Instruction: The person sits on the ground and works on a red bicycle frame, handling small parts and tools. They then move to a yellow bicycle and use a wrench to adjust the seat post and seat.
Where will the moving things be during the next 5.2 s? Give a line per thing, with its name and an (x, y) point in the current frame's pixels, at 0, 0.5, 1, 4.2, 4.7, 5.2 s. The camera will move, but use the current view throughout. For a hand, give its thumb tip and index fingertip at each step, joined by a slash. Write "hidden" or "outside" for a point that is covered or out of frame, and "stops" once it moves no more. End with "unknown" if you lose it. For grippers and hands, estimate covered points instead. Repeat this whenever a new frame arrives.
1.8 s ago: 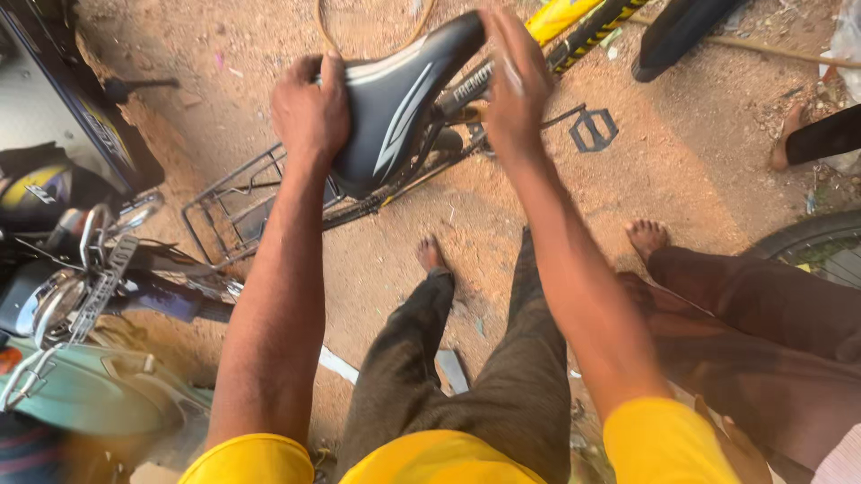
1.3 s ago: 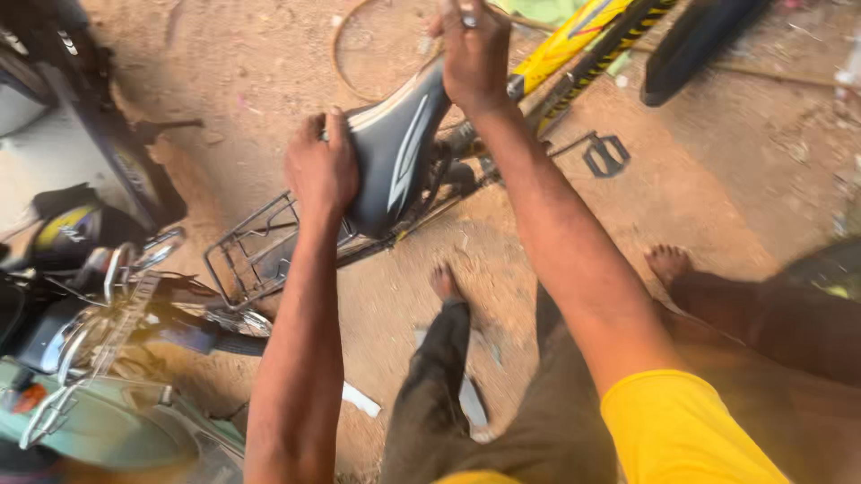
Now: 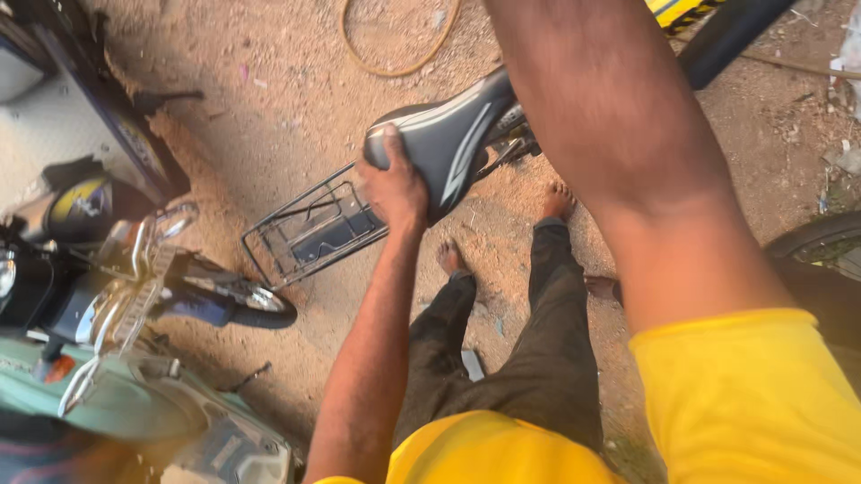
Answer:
small open-ended spanner: hidden hidden hidden (445, 304) (442, 294) (442, 285)
right hand: (489, 62)/(489, 56) (484, 55)/(487, 55) (535, 103)/(529, 85) (444, 310)/(441, 303) (441, 300)/(437, 294) (440, 290)/(436, 284)

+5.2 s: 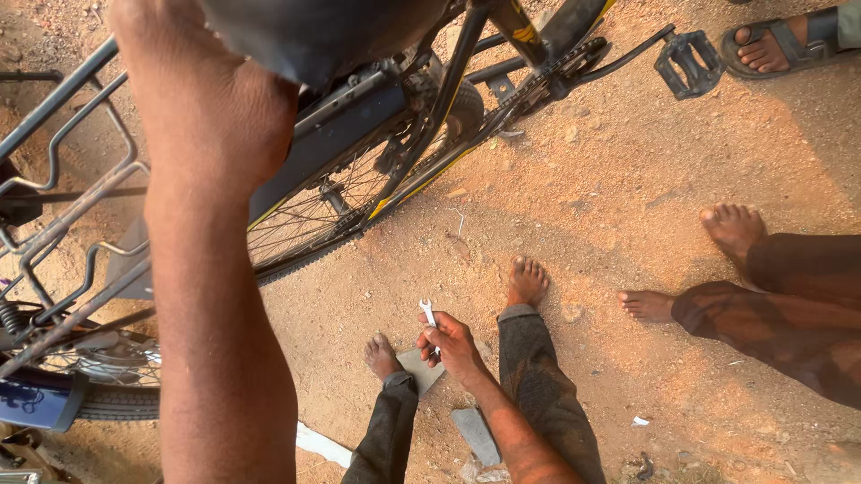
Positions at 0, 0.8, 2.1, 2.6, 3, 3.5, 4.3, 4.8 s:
yellow and black bicycle: hidden (505, 52) outside outside outside outside outside outside
long steel ring wrench: hidden hidden (619, 100) outside outside outside (565, 25) (603, 92)
small open-ended spanner: (430, 323) (442, 317) (639, 133) outside outside hidden hidden hidden
right hand: (428, 331)/(421, 322) (433, 319)/(425, 315) (624, 108)/(589, 102) (731, 0)/outside outside outside outside/(561, 10) outside/(593, 12)

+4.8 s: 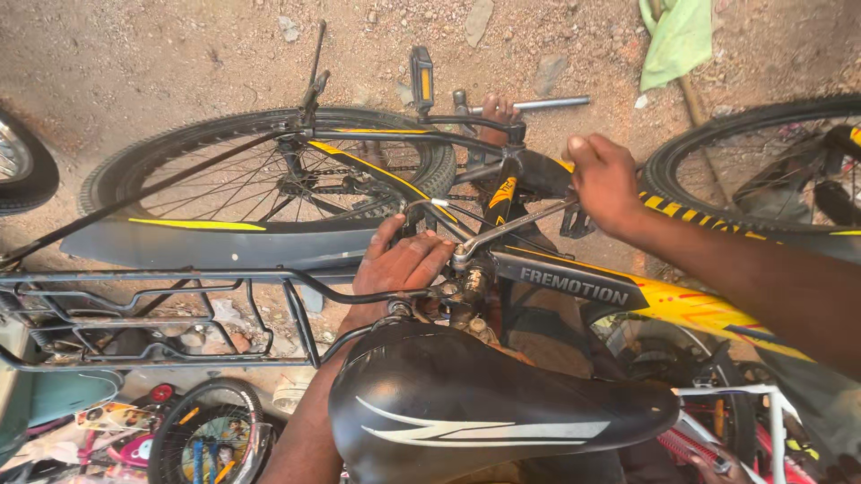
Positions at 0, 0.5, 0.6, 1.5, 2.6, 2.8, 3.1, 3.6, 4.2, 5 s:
yellow and black bicycle: (558, 282) (556, 281) (553, 281) (553, 281) (555, 279) (553, 279) (528, 270) (520, 285) (553, 284) (529, 209)
long steel ring wrench: (525, 219) (463, 201) (475, 200) (526, 99) (463, 216) (500, 151) (495, 229) (481, 253) (475, 201) (486, 267)
left hand: (436, 281)/(446, 245) (440, 282)/(448, 247) (440, 279)/(453, 241) (434, 297)/(449, 242) (435, 285)/(445, 232) (429, 288)/(446, 234) (439, 291)/(446, 229) (434, 293)/(445, 239) stops
right hand: (571, 142)/(564, 154) (433, 135)/(441, 139) (444, 148)/(456, 151) (551, 128)/(548, 112) (475, 199)/(454, 186) (494, 183)/(476, 159) (531, 252)/(501, 222) (522, 270)/(506, 247) (537, 223)/(506, 192) (523, 309)/(526, 295)

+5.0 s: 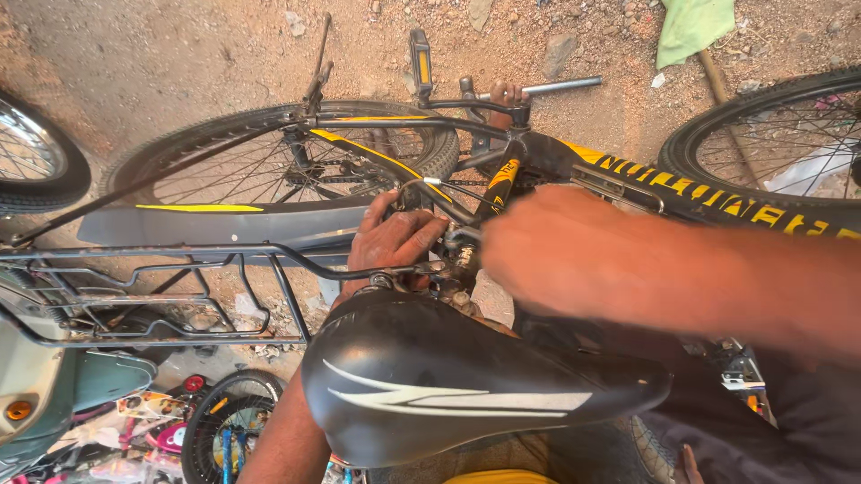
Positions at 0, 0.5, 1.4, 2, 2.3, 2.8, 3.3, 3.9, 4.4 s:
yellow and black bicycle: (525, 181) (552, 261) (560, 265) (555, 262) stops
long steel ring wrench: (474, 237) (457, 174) (454, 210) (454, 203) (459, 206) (452, 216) (461, 159) (470, 152) (498, 151)
left hand: (430, 277)/(443, 216) (429, 279)/(442, 216) (430, 263)/(423, 233) (432, 268)/(421, 229) (432, 261)/(418, 234) (425, 262)/(421, 238) (428, 270)/(427, 232) (430, 272)/(405, 248) (434, 261)/(401, 247)
right hand: (511, 279)/(516, 266) (469, 176)/(446, 158) (445, 242)/(450, 226) (438, 232)/(448, 222) (442, 238)/(453, 225) (448, 240)/(448, 233) (476, 187)/(450, 164) (510, 188)/(490, 164) (530, 210)/(491, 177)

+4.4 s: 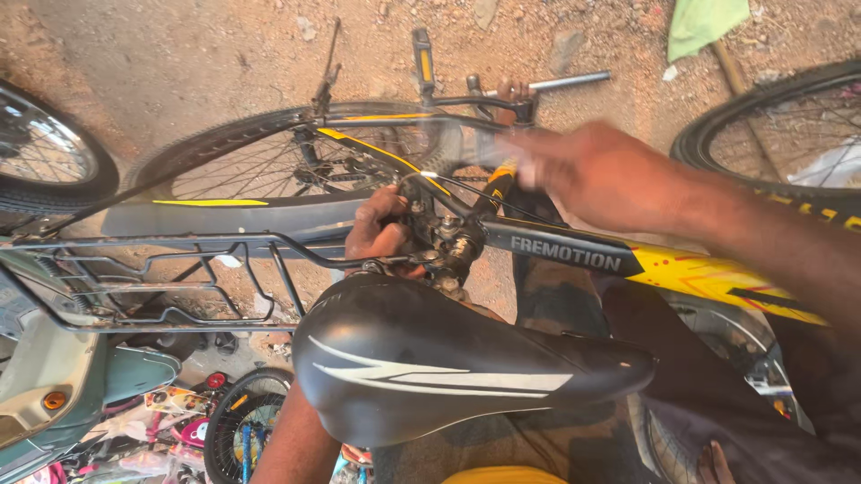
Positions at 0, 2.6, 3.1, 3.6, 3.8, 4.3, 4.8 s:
yellow and black bicycle: (552, 250) (418, 265) (441, 237) (516, 155) (517, 135) (491, 113) (507, 140)
long steel ring wrench: (491, 145) hidden hidden hidden hidden hidden (476, 219)
steel claw hammer: (545, 85) hidden hidden hidden hidden (529, 118) (450, 244)
left hand: (433, 256)/(401, 242) (341, 233)/(316, 212) (297, 196)/(277, 182) (287, 140)/(270, 131) (296, 116)/(277, 110) (320, 79)/(300, 81) (280, 76)/(268, 88)

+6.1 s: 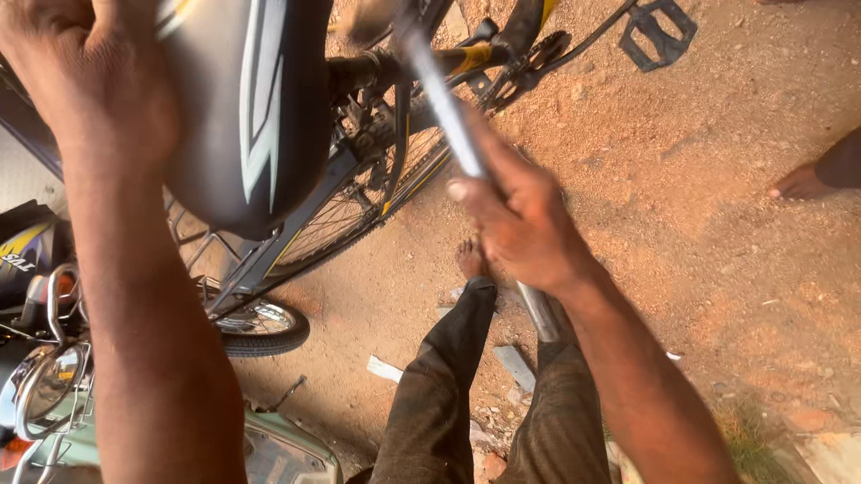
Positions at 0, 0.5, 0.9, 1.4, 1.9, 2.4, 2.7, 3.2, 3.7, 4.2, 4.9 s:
yellow and black bicycle: (397, 60) (402, 69) (407, 45) (418, 37) (420, 37) (417, 60) (415, 63) (425, 22) (436, 32) (443, 52) (444, 37)
steel claw hammer: (464, 148) (463, 180) (450, 189) (493, 66) (531, 171) (391, 208) (495, 226) (416, 221) (371, 206) (639, 282) (659, 295)
left hand: (125, 4)/(129, 50) (122, 15)/(116, 28) outside/(125, 16) outside/(140, 1) outside outside outside outside (321, 16)/(268, 27) (331, 47)/(275, 46) (321, 54)/(267, 40)
right hand: (448, 192)/(453, 116) (451, 248)/(491, 185) (411, 240)/(446, 191) (480, 104)/(491, 33) (497, 207)/(515, 146) (421, 225)/(419, 216) (483, 241)/(474, 240) (397, 245)/(400, 241) (364, 231)/(375, 230) (642, 247)/(623, 273) (640, 274)/(631, 288)

